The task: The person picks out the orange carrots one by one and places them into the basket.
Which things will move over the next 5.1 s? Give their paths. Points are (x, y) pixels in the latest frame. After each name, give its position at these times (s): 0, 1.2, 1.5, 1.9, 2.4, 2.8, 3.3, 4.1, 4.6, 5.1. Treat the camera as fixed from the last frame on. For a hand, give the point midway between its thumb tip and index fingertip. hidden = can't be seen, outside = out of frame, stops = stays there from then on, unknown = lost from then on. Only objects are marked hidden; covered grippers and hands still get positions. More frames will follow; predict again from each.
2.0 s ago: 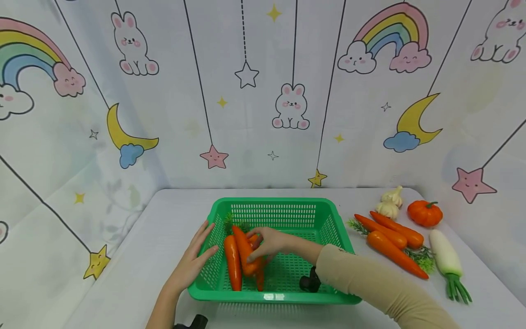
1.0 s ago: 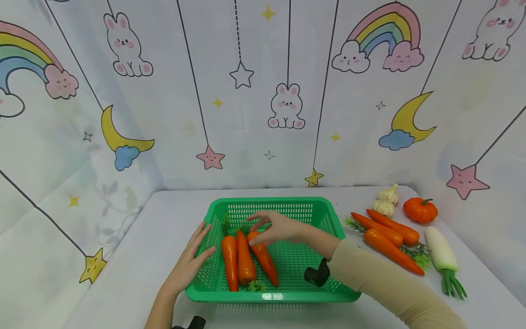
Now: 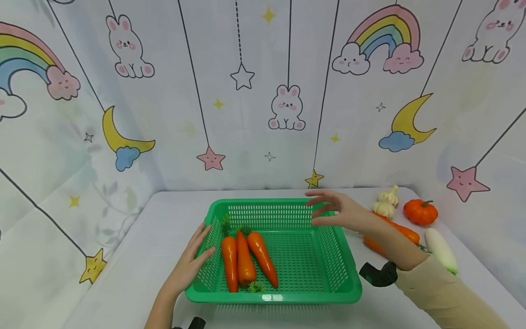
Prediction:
orange toy carrot: (399, 229) (399, 229) (399, 229) (399, 229) (399, 229) (399, 229) (396, 229) (386, 210) (367, 202) (346, 199)
right hand: (310, 208) (387, 205) (397, 208) (404, 213) (404, 221) (404, 228) (403, 229) (393, 211) (375, 202) (354, 198)

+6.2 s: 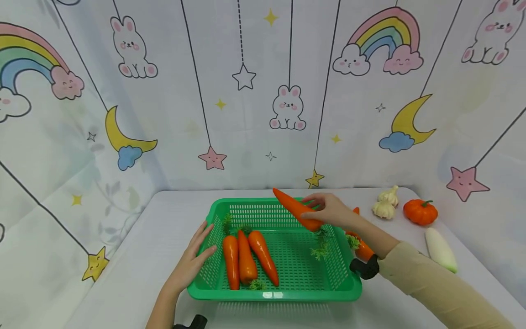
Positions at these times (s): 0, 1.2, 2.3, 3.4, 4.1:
orange toy carrot: (298, 210) (275, 247) (282, 255) stops
right hand: (303, 210) (276, 245) (283, 251) (331, 219) (362, 214)

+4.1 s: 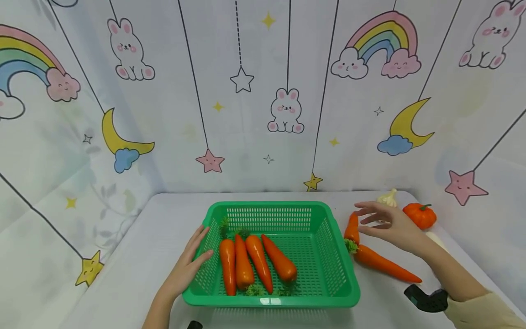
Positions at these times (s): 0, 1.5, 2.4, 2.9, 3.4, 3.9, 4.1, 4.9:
orange toy carrot: (384, 264) (384, 264) (392, 254) (396, 241) (403, 232) (401, 233) (399, 234) (375, 240)
orange toy carrot: (352, 229) (352, 229) (355, 222) (359, 221) (356, 227) (357, 232) (354, 230) (347, 234)
right hand: (360, 218) (369, 252) (376, 242) (382, 228) (392, 222) (392, 223) (388, 225) (361, 224)

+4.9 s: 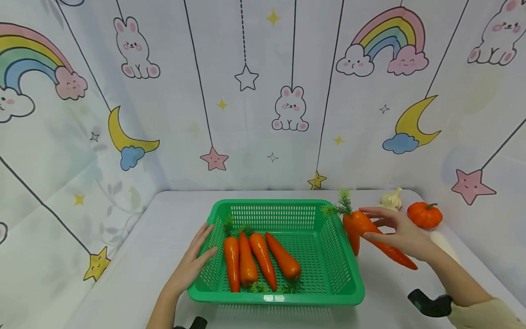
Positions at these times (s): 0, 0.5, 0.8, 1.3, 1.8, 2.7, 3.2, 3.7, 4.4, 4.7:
orange toy carrot: (380, 239) (352, 234) (337, 228) (317, 223) (302, 226) (292, 249) (293, 255) stops
right hand: (365, 223) (341, 215) (326, 210) (305, 204) (291, 210) (283, 234) (283, 238) (283, 227) (292, 206) (303, 204)

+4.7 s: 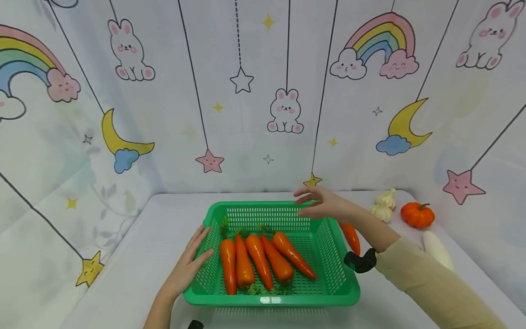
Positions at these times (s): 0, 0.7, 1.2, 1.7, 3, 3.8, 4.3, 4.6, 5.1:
orange toy carrot: (349, 232) (349, 232) (349, 232) (349, 232) (349, 219) (346, 211) (333, 213) (329, 219) (318, 235)
right hand: (298, 205) (334, 197) (348, 196) (349, 204) (348, 208) (343, 199) (330, 203) (323, 208) (311, 223)

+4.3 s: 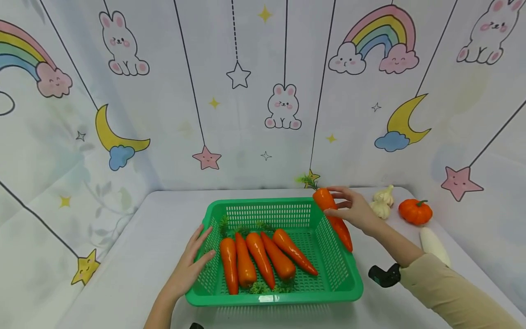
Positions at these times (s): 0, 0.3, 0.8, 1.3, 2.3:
orange toy carrot: (333, 218) (328, 222) (317, 235) (308, 245) (309, 254)
right hand: (329, 200) (322, 206) (310, 220) (300, 232) (301, 241)

